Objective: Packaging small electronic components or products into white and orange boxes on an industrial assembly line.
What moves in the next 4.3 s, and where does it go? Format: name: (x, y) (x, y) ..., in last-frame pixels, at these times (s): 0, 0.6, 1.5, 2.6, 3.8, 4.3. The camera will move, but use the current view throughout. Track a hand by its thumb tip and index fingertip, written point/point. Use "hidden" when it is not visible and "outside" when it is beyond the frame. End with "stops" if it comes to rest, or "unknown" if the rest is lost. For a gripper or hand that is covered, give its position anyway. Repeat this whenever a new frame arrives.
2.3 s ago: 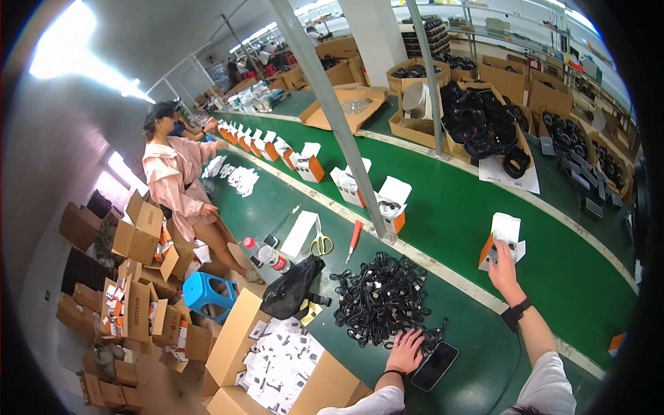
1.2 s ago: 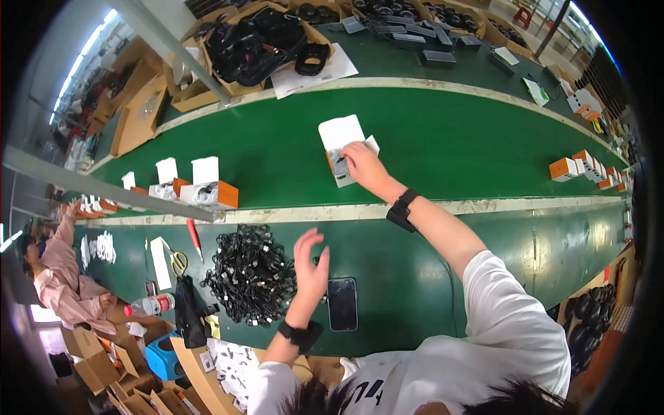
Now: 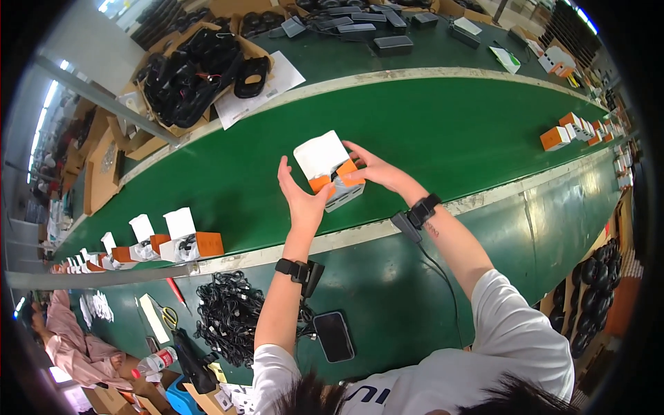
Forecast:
white and orange box: (332, 174) (359, 173) (446, 128) (475, 124) stops
white and orange box: (192, 243) (192, 243) (211, 234) (322, 179) (346, 192) (356, 190)
left hand: (326, 184)/(298, 157) (350, 195)/(346, 173) (222, 231)/(204, 233) (307, 197)/(296, 184) (339, 204)/(333, 180) (345, 203)/(345, 180)
right hand: (347, 177)/(345, 145) (373, 184)/(355, 163) (459, 136)/(459, 121) (333, 191)/(342, 159) (360, 205)/(349, 190) (372, 202)/(360, 191)

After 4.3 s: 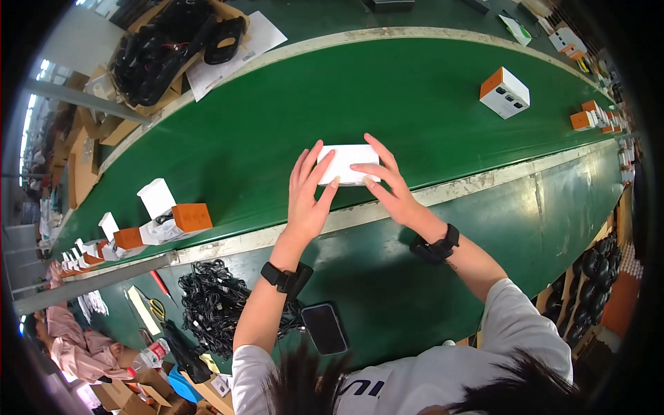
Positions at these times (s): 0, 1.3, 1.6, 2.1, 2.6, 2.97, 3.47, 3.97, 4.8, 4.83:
white and orange box: (348, 165) (456, 104) (483, 101) stops
white and orange box: (174, 219) (174, 219) (199, 207) (220, 182) (241, 183) (259, 166) (279, 161) (380, 99) (395, 102) (395, 102)
white and orange box: (121, 240) (121, 240) (121, 240) (121, 240) (121, 240) (121, 240) (121, 240) (121, 240) (233, 186) (239, 182)
left hand: (334, 182)/(333, 154) (190, 221)/(173, 219) (216, 211)/(205, 210) (237, 192)/(198, 192) (235, 199)/(222, 175) (245, 200)/(226, 174) (251, 206)/(239, 183) (212, 210)/(193, 196) (267, 195)/(260, 199) (284, 194)/(277, 192)
right hand: (367, 181)/(352, 169) (475, 119)/(481, 98) (354, 177)/(344, 163) (250, 178)/(248, 158) (242, 191)/(241, 179) (258, 195)/(244, 176) (268, 200)/(257, 176) (402, 116)/(394, 87) (298, 187)/(286, 164) (289, 187)/(277, 163)

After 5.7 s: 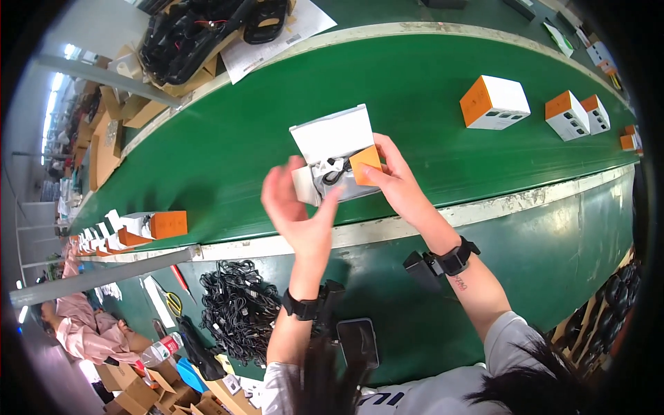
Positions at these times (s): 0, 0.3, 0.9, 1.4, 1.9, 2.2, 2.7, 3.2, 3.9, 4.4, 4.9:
white and orange box: (336, 166) (358, 175) (383, 167) (398, 160) (486, 96) (499, 104) stops
white and orange box: (158, 225) (158, 225) (158, 225) (158, 225) (179, 215) (281, 180) (323, 182) (350, 175) (375, 175) (390, 173) (411, 156)
left hand: (337, 190)/(289, 161) (330, 186)/(269, 162) (367, 197)/(373, 173) (358, 190)/(353, 163) (180, 213)/(178, 216) (314, 187)/(305, 179) (314, 202)/(296, 177) (320, 203)/(311, 183) (367, 200)/(359, 172) (377, 209)/(385, 194) (352, 197)/(348, 162)
right hand: (361, 168)/(361, 136) (377, 177)/(364, 156) (405, 187)/(396, 174) (427, 180)/(422, 153) (509, 111)/(507, 90) (378, 184)/(370, 147) (355, 176)/(350, 149) (370, 168)/(368, 150) (406, 203)/(385, 179) (417, 200)/(397, 182) (445, 179)/(427, 168)

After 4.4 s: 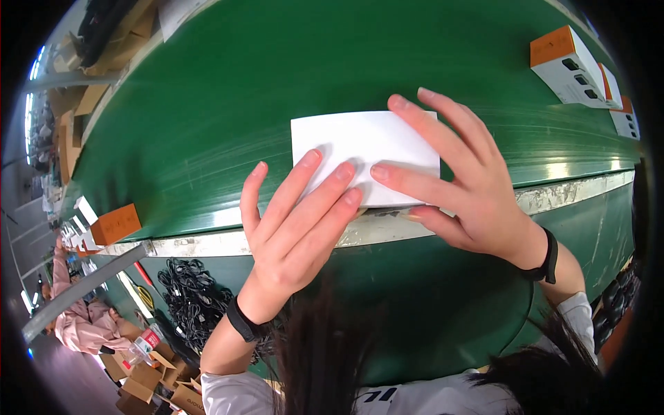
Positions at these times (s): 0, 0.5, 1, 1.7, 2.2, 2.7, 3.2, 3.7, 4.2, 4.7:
white and orange box: (365, 159) (421, 121) (513, 51) (584, 77) stops
white and orange box: (110, 225) (110, 225) (121, 218) (293, 137) (345, 151) (370, 142) (392, 141) (502, 57) (521, 48) (521, 48)
white and orange box: hidden hidden hidden (95, 246) (95, 246) (95, 246) (95, 246) (95, 246) (129, 208) (331, 159)
left hand: (347, 210)/(358, 193) (302, 194)/(277, 144) (103, 222)/(104, 228) (192, 193)/(146, 169) (299, 192)/(219, 125) (343, 187)/(353, 144) (370, 189)/(384, 174) (127, 194)/(88, 204) (139, 196)/(141, 199) (243, 210)/(198, 142)
right hand: (416, 199)/(380, 173) (463, 164)/(438, 148) (561, 104)/(557, 73) (321, 141)/(328, 85) (387, 158)/(339, 149) (405, 194)/(388, 179) (423, 188)/(422, 175) (540, 93)/(540, 70) (411, 172)/(396, 137) (356, 198)/(358, 119)

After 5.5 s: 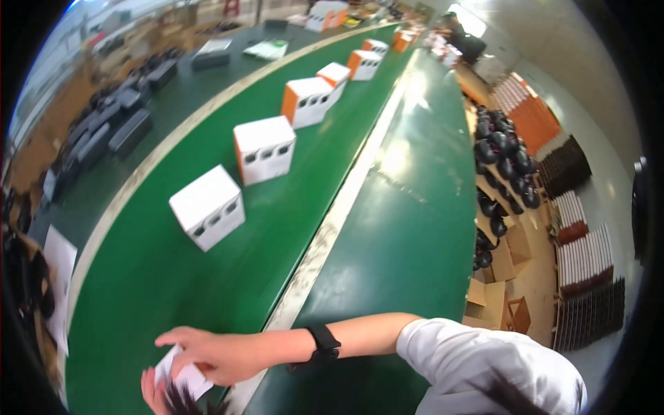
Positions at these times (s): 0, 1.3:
white and orange box: (182, 373) (190, 263)
right hand: (210, 378)/(183, 380) (238, 258)/(215, 254)

